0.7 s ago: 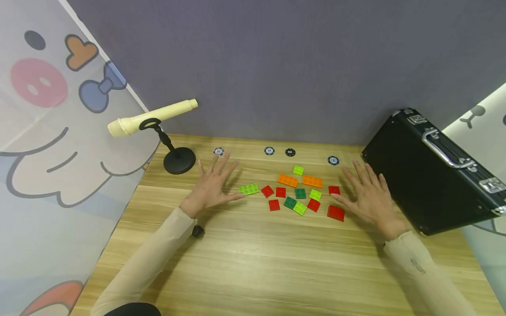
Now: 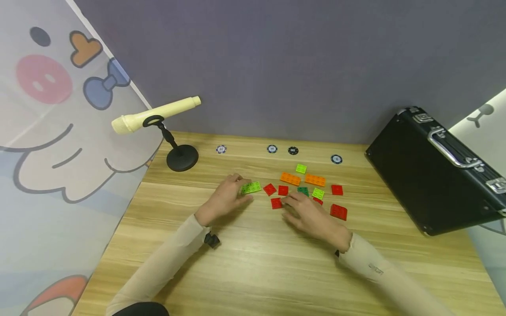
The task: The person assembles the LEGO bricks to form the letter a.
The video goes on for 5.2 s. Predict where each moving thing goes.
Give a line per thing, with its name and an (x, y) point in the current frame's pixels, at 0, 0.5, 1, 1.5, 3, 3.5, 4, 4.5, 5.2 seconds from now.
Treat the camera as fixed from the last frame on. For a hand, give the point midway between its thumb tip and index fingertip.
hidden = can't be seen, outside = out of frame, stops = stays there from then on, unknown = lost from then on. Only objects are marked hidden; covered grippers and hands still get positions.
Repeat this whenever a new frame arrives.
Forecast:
long lime green brick: (251, 188) (253, 197) (258, 209) (263, 214) (260, 214) (270, 219) (270, 219) (270, 219) (274, 218)
red square brick: (277, 204) (276, 210) (278, 218) (278, 215) (272, 214) (281, 218) (284, 219) stops
red square brick: (270, 190) (270, 190) (270, 190) (270, 190) (270, 190) (270, 190) (265, 195) (263, 211) (266, 217)
left hand: (251, 192) (250, 201) (257, 214) (262, 220) (262, 220) (269, 194) (266, 199) (265, 218) (267, 225)
right hand: (283, 212) (275, 220) (275, 223) (275, 220) (269, 219) (277, 223) (280, 225) stops

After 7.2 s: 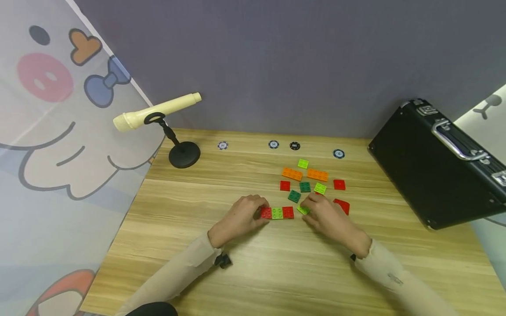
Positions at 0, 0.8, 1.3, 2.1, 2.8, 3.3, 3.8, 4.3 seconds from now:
lime green square brick: (302, 209) (302, 211) (291, 214) stops
right hand: (303, 217) (299, 218) (288, 220) (286, 220) (285, 219) (292, 201) (295, 209) (292, 209)

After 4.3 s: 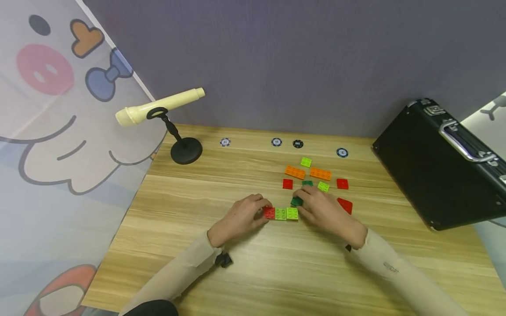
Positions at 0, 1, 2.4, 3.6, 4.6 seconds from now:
dark green square brick: (296, 201) (269, 213) stops
red square brick: (288, 184) (288, 184) (288, 184) (286, 184) (291, 195)
right hand: (296, 208) (269, 221) (269, 221) (286, 196) (291, 200)

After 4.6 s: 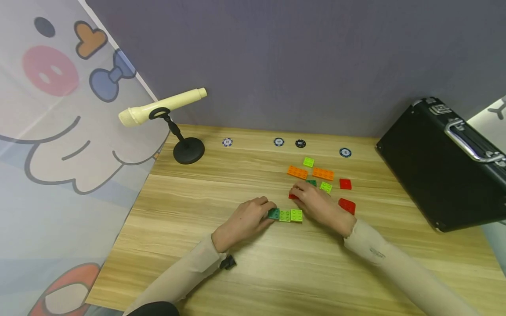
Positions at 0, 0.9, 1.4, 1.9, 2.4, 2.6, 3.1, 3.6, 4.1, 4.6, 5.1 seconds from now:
red square brick: (293, 195) (297, 214) stops
dark green square brick: (311, 183) (311, 183) (311, 183) (311, 183) (311, 183) (311, 183) (307, 187) (300, 195) (302, 192) (278, 211) (272, 212)
right hand: (293, 201) (296, 224) (296, 224) (295, 224) (296, 224) (298, 219) (306, 201) (301, 201) (302, 201) (280, 220) (274, 220)

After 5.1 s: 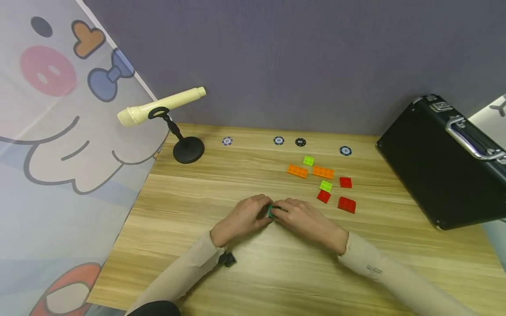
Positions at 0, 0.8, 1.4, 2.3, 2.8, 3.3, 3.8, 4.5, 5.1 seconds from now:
red square brick: (323, 197) (323, 197) (323, 197) (319, 199) (316, 200) (310, 203) (309, 201) (298, 210) (299, 210)
right hand: (274, 219) (275, 219) (274, 219) (309, 207) (318, 206) (312, 208) (314, 210) (300, 222) (299, 221)

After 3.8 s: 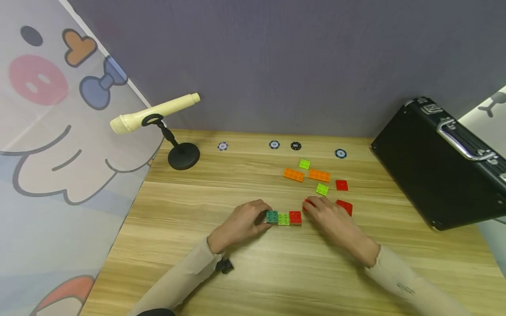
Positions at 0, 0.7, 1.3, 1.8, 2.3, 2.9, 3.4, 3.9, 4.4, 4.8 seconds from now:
red square brick: (306, 205) (295, 214) (295, 214) (295, 214) (296, 216) (296, 216) (296, 216) (296, 216) hidden hidden
lime green square brick: (322, 190) (322, 190) (322, 190) (322, 190) (322, 190) (318, 193) (315, 196) (308, 194) (279, 211) (271, 212)
right hand: (311, 213) (297, 226) (296, 225) (295, 225) (298, 215) (318, 198) (316, 201) (309, 201) (280, 221) (272, 223)

